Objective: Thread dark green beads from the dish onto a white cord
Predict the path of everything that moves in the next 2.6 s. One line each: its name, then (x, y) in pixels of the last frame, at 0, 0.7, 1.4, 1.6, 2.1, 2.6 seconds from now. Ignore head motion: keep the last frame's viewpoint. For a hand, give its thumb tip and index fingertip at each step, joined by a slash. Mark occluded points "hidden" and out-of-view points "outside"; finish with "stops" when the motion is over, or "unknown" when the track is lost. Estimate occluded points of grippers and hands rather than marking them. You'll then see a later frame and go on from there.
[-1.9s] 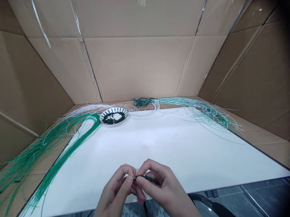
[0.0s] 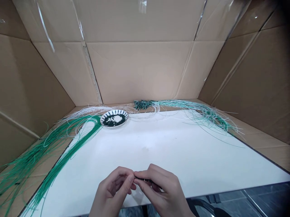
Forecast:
cord strung with dark green beads: (144, 180) (150, 182) (137, 175) (135, 178) (122, 173) (127, 173)
left hand: (137, 172)/(135, 180) (135, 174)/(134, 183) (131, 173)/(132, 171) (135, 178)/(137, 175) (107, 164)/(107, 164) (113, 169)/(108, 167)
right hand: (136, 180)/(129, 179) (134, 182)/(134, 183) (133, 176)/(129, 178) (131, 178)/(129, 191) (139, 176)/(132, 176) (142, 180)/(140, 183)

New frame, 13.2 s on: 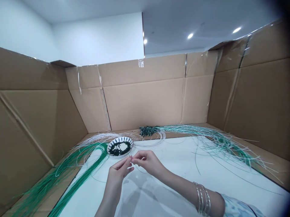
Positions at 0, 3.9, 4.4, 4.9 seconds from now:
thin white cord: (132, 159) (159, 174) (120, 162) (130, 204)
thin green cord: hidden (152, 194) outside (146, 201)
left hand: (131, 156)/(132, 156) (142, 202)/(140, 189) (120, 175)/(115, 198) (150, 201)/outside
right hand: (129, 159)/(130, 161) (146, 213)/outside unknown

